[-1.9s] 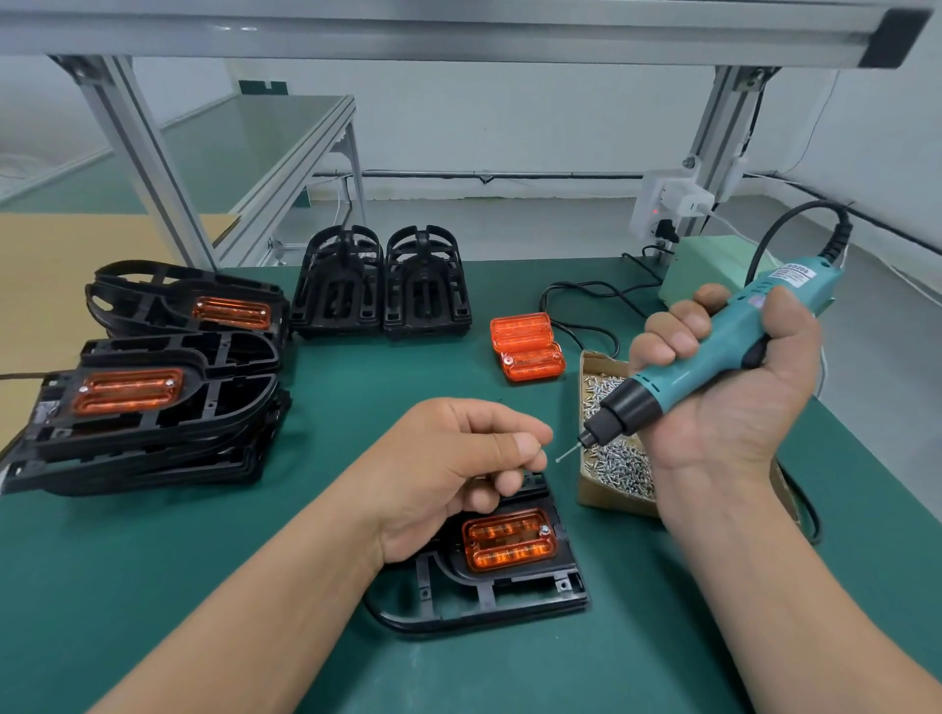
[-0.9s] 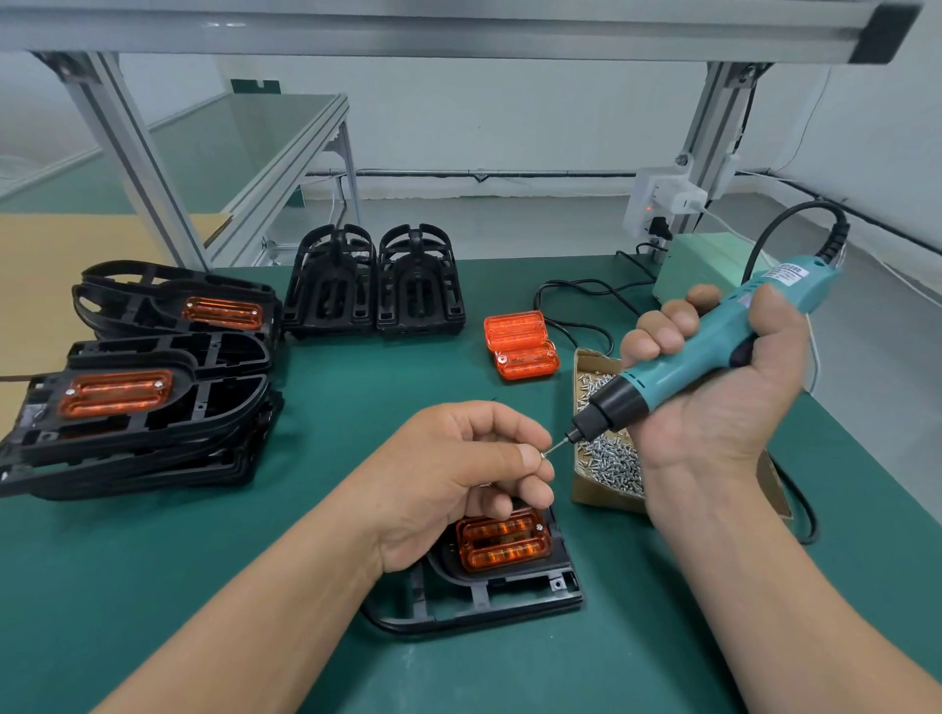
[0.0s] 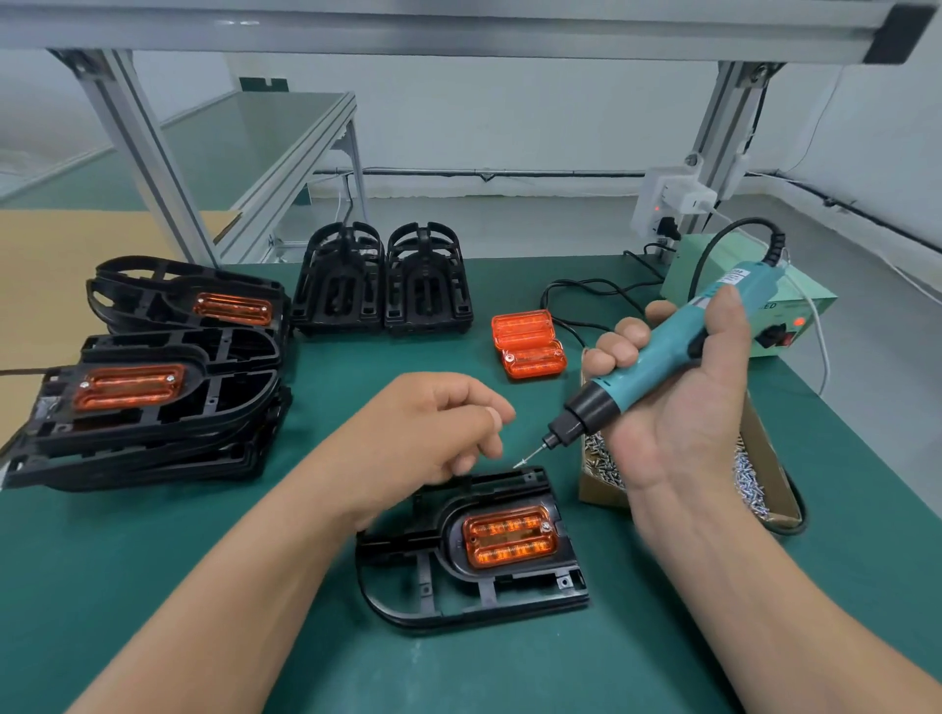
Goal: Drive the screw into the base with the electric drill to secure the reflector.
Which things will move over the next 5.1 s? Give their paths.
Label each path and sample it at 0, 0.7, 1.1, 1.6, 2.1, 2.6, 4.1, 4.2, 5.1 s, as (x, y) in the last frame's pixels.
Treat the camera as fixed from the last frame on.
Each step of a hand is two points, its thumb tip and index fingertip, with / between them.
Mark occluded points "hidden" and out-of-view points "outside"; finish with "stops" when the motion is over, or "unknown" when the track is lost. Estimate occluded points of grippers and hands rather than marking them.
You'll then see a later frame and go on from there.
teal electric screwdriver: (670, 350) (588, 357) (568, 350) (536, 343) (529, 351) (571, 332) (689, 330) stops
black plastic base with orange reflector: (475, 552) (474, 554) (474, 555) (473, 555) (474, 556) (474, 554) (386, 509) (366, 504) (328, 517)
small silver screw: (521, 464) (479, 535) (474, 540) (471, 542) (472, 543) (473, 543) hidden hidden hidden
left hand: (488, 428)/(509, 422) (470, 497)/(454, 488) (470, 501)/(448, 494) (467, 500)/(442, 499) (459, 506)/(422, 489) (474, 501)/(450, 499) (397, 449)/(377, 458) (386, 448)/(373, 453) (418, 555)/(378, 552)
right hand: (710, 288)/(650, 314) (585, 317)/(540, 333) (556, 328)/(507, 335) (511, 343)/(468, 350) (496, 355)/(464, 361) (558, 323)/(503, 325) (749, 273)/(680, 296) (748, 274)/(676, 297) (739, 273)/(672, 298)

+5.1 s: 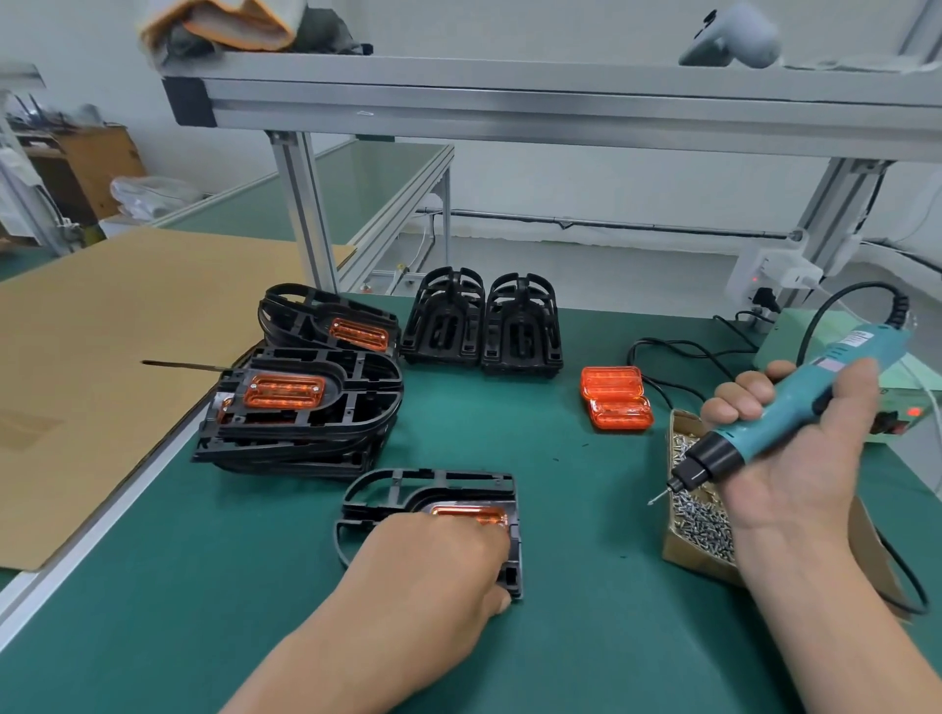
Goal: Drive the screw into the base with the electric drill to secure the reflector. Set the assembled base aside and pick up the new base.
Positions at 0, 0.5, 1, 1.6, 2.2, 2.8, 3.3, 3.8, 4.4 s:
black plastic base with orange reflector: (430, 530) (356, 532) (277, 535) stops
black plastic base: (446, 312) (446, 312) (446, 312) (446, 312) (445, 311) (466, 310) (466, 319) (466, 322) (525, 326)
stack of black plastic bases: (523, 324) (523, 324) (523, 324) (523, 324) (523, 324) (545, 325) (557, 325) (558, 325) (603, 329)
right hand: (855, 359)/(780, 374) (850, 358)/(777, 374) (849, 363)/(771, 377) (842, 357)/(768, 372) stops

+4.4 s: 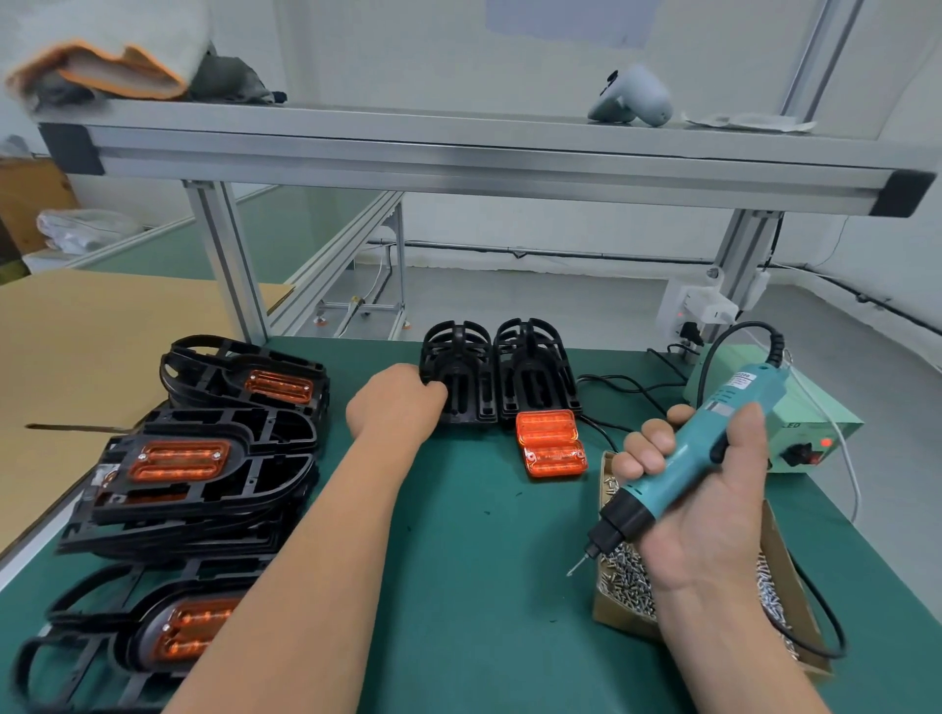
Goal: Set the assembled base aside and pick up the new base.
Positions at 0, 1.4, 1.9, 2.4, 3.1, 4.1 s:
teal electric screwdriver: (690, 456) (698, 454) (701, 453) (710, 453) (709, 453) (732, 455)
black plastic base: (458, 369) (479, 547) (480, 601) (493, 701) stops
orange reflector: hidden hidden hidden (551, 427) (551, 424) (535, 653)
left hand: (423, 391)/(419, 405) (435, 453)/(442, 433) (509, 531)/(467, 505) (525, 567)/(469, 551) (514, 403)/(524, 412) (517, 599)/(508, 604)
right hand: (740, 403)/(675, 417) (749, 402)/(685, 418) (754, 402)/(691, 417) (766, 403)/(700, 417) (763, 402)/(697, 416) (788, 410)/(722, 422)

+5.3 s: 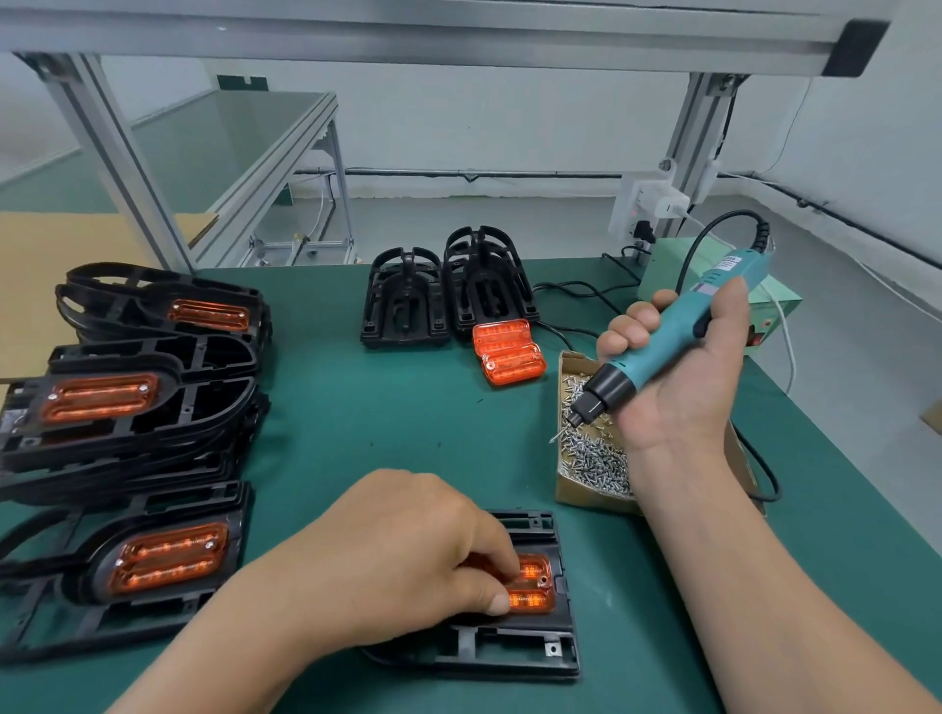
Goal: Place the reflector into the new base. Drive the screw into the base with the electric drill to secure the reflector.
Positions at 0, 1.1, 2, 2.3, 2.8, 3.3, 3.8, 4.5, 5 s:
teal electric screwdriver: (671, 333) (646, 339) (654, 338) (659, 330) (656, 330) (660, 330) (642, 332) (648, 328) (628, 337)
black plastic base: (471, 599) (464, 576) stops
orange reflector: (512, 584) (498, 558) stops
left hand: (523, 594)/(541, 534) (431, 441)/(457, 420) (493, 458)/(507, 467) (496, 474)/(504, 465) (504, 477)/(503, 458) (503, 476)/(503, 459) (499, 473)/(498, 458) (502, 478)/(497, 460) (501, 472)/(502, 450)
right hand: (724, 280)/(660, 305) (695, 282)/(632, 306) (721, 277)/(646, 295) (724, 275)/(646, 293) (719, 275)/(641, 293) (723, 275)/(643, 297) (700, 277)/(622, 297) (698, 274)/(623, 296) (671, 283)/(609, 305)

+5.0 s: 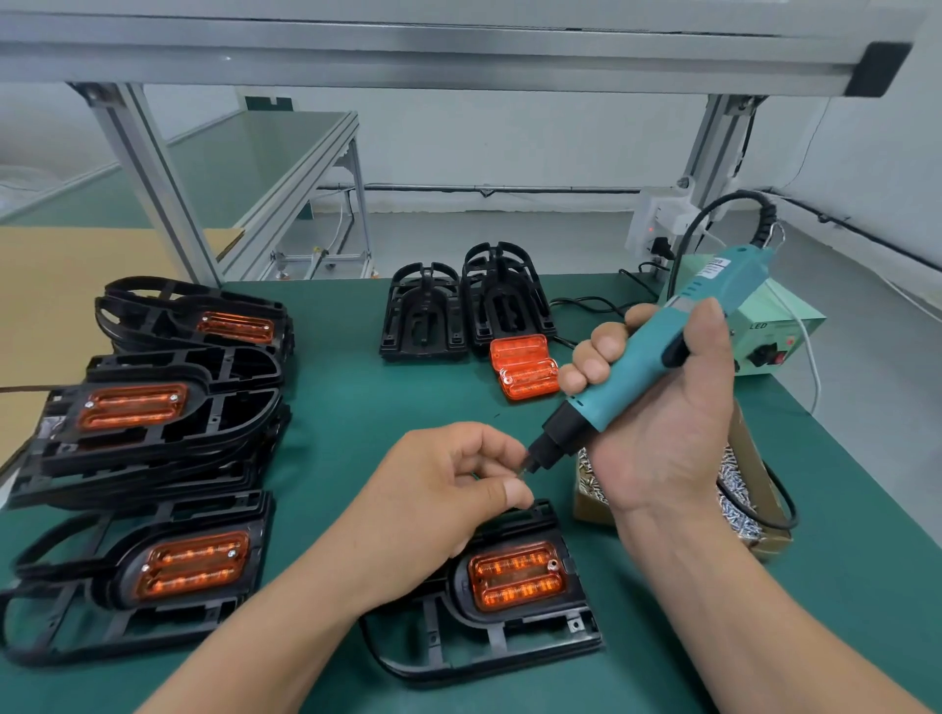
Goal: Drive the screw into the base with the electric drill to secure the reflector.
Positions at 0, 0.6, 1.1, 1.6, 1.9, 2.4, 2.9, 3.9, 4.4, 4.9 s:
teal electric screwdriver: (649, 355) (682, 350) (680, 350) (677, 349) (677, 345) (674, 351) (653, 369) (617, 375) (611, 372) (604, 374)
small silver screw: (518, 477) (527, 480) (527, 476) (527, 482) (523, 477) (527, 484) (528, 491) (554, 564) stops
left hand: (520, 488)/(520, 466) (520, 486)/(529, 471) (518, 484)/(523, 470) (524, 490)/(524, 474) (514, 483)/(517, 470) (521, 483)/(523, 465) (521, 476)/(525, 459) (521, 549)/(498, 497) stops
right hand: (693, 302)/(629, 323) (735, 301)/(666, 319) (732, 299)/(661, 320) (725, 302)/(655, 320) (728, 298)/(656, 315) (722, 301)/(651, 320) (697, 310)/(637, 334) (624, 328)/(570, 357) (613, 344)/(554, 366) (597, 360)/(542, 375)

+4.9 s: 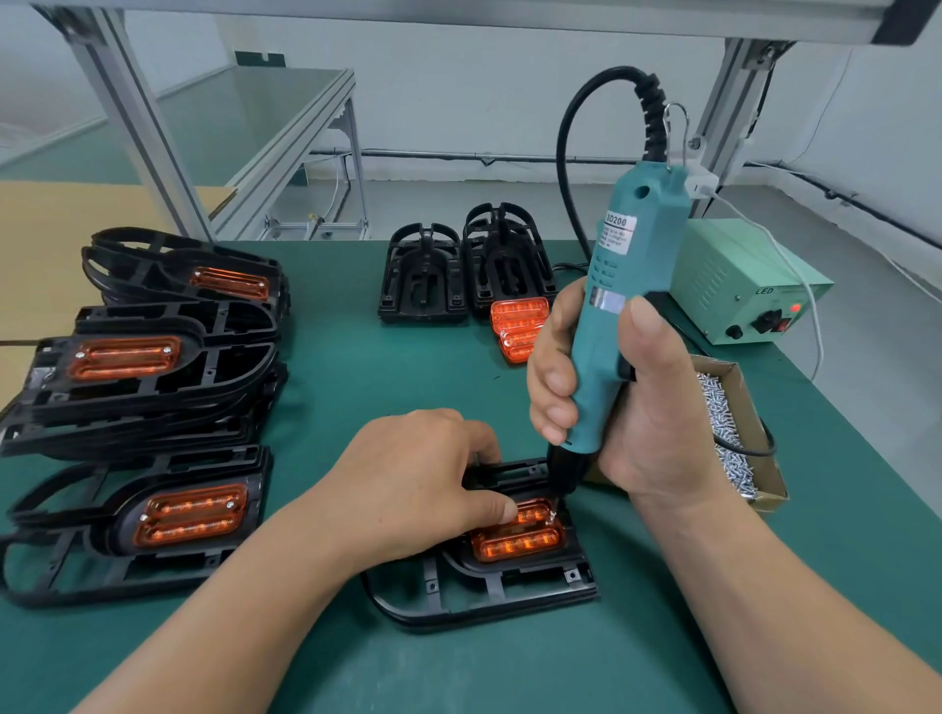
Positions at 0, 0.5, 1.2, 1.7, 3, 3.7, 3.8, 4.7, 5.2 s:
teal electric screwdriver: (612, 321) (615, 324) (643, 326) (681, 321) (696, 323) (699, 322) (698, 320) (667, 331) (609, 336)
small silver screw: hidden hidden hidden hidden hidden (540, 437) (542, 440) (522, 461) (487, 511)
left hand: (519, 505)/(493, 457) (516, 507)/(492, 461) (519, 506)/(498, 458) (450, 405)/(479, 392) (507, 429)/(512, 417) (534, 449)/(534, 431) (534, 452)/(535, 434) (510, 425)/(519, 411) (479, 464)/(487, 468)
right hand: (607, 303)/(546, 326) (605, 316)/(549, 346) (619, 339)/(560, 346) (703, 274)/(651, 289) (743, 268)/(683, 287) (752, 263)/(688, 285) (748, 263)/(686, 283) (714, 268)/(647, 298) (623, 283)/(569, 316)

